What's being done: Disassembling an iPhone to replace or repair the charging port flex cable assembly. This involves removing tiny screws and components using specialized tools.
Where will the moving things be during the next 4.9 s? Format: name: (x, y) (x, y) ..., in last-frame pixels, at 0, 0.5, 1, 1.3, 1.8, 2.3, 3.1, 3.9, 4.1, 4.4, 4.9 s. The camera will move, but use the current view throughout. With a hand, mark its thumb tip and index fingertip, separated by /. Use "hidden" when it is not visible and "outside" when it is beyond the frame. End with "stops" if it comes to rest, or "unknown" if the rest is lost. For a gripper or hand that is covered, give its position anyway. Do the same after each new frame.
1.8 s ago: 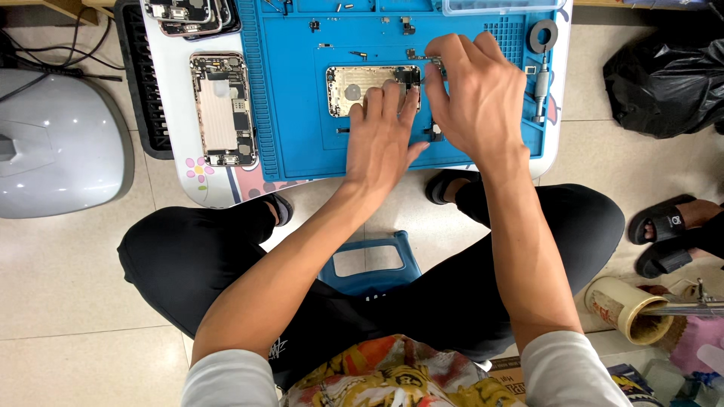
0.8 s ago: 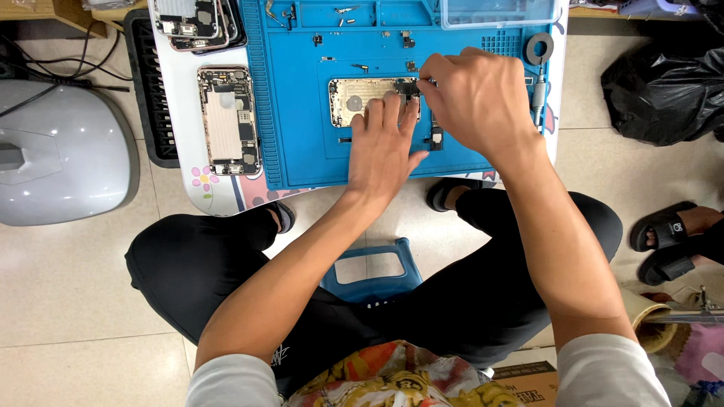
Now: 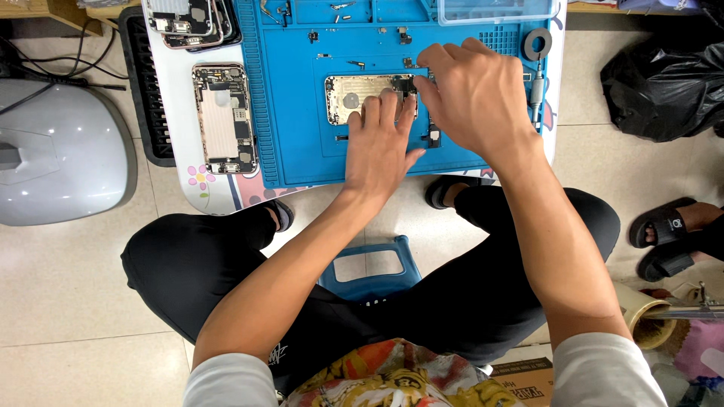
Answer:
blue precision screwdriver: (431, 77) (428, 77) (429, 75) (430, 76) (429, 78) (431, 78) (432, 80) (427, 87) stops
right hand: (421, 75)/(429, 68) (424, 74)/(422, 63) (418, 76)/(427, 65) (420, 76)/(428, 65) (425, 77)/(429, 72) (419, 81)/(426, 64) (425, 81)/(432, 74) (422, 92)/(436, 77) (423, 90)/(439, 75) (428, 85)/(430, 80) (419, 89)/(432, 77)

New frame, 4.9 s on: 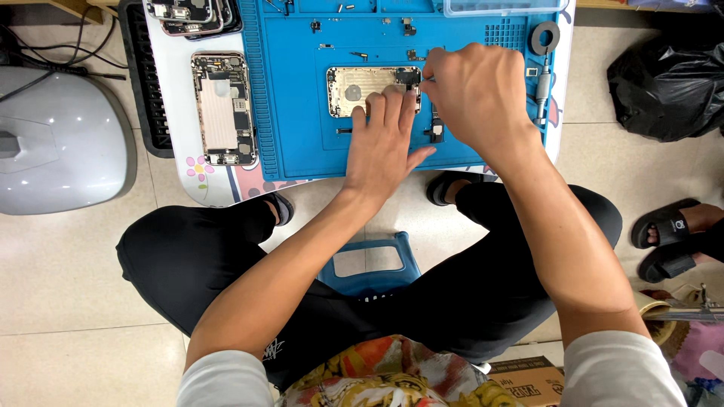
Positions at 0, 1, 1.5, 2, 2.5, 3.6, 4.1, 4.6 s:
blue precision screwdriver: (430, 79) (431, 79) (431, 79) (437, 75) (441, 78) (539, 63) (531, 65) (517, 73)
left hand: (436, 147)/(405, 90) (435, 148)/(400, 93) (436, 147)/(402, 95) (435, 146)/(400, 94) (435, 148)/(401, 93) (422, 149)/(400, 95) (352, 129)/(362, 133) (358, 133)/(369, 140)
right hand: (424, 81)/(437, 69) (417, 76)/(450, 81) (428, 79)/(439, 73) (422, 75)/(443, 73) (433, 71)/(441, 74) (544, 50)/(538, 62) (559, 51)/(516, 59) (541, 56)/(502, 69)

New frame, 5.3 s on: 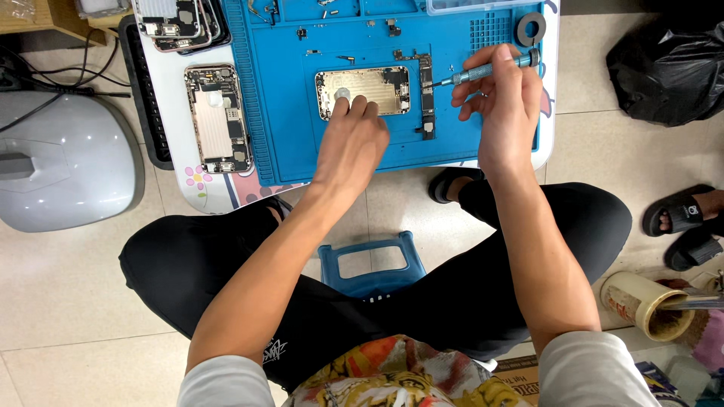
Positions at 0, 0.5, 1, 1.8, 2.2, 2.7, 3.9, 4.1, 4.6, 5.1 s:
blue precision screwdriver: (484, 71) (479, 70) (484, 65) (470, 76) (472, 76) (475, 74) (483, 75) stops
left hand: (361, 134)/(364, 144) (369, 132)/(369, 134) (406, 105)/(409, 118) (407, 94)/(418, 103) (410, 97)/(421, 103) (421, 103)/(422, 96) (420, 98)/(420, 101) stops

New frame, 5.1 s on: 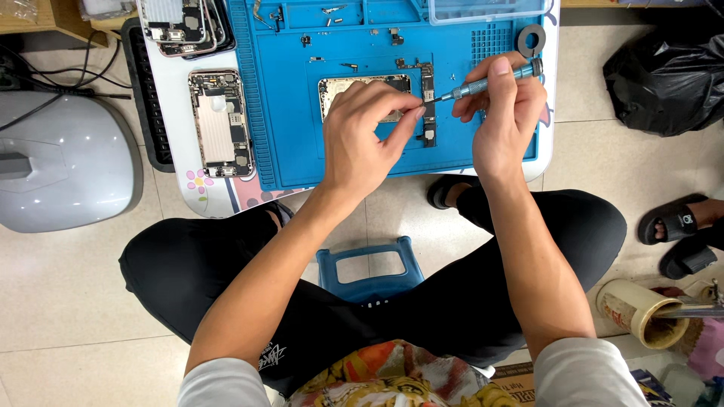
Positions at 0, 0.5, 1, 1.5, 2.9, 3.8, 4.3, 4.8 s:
blue precision screwdriver: (484, 85) (490, 79) (457, 82) (448, 81) (440, 85) (434, 82) (427, 86) (427, 88)
left hand: (421, 105)/(419, 106) (411, 124)/(403, 99) (409, 148)/(395, 104) stops
right hand: (503, 62)/(469, 84) (508, 57)/(486, 71) (435, 75)/(442, 83) (424, 78)/(433, 82) (418, 83)/(424, 86) (425, 80)/(427, 73) (423, 83)/(422, 77) (422, 85)/(422, 83)

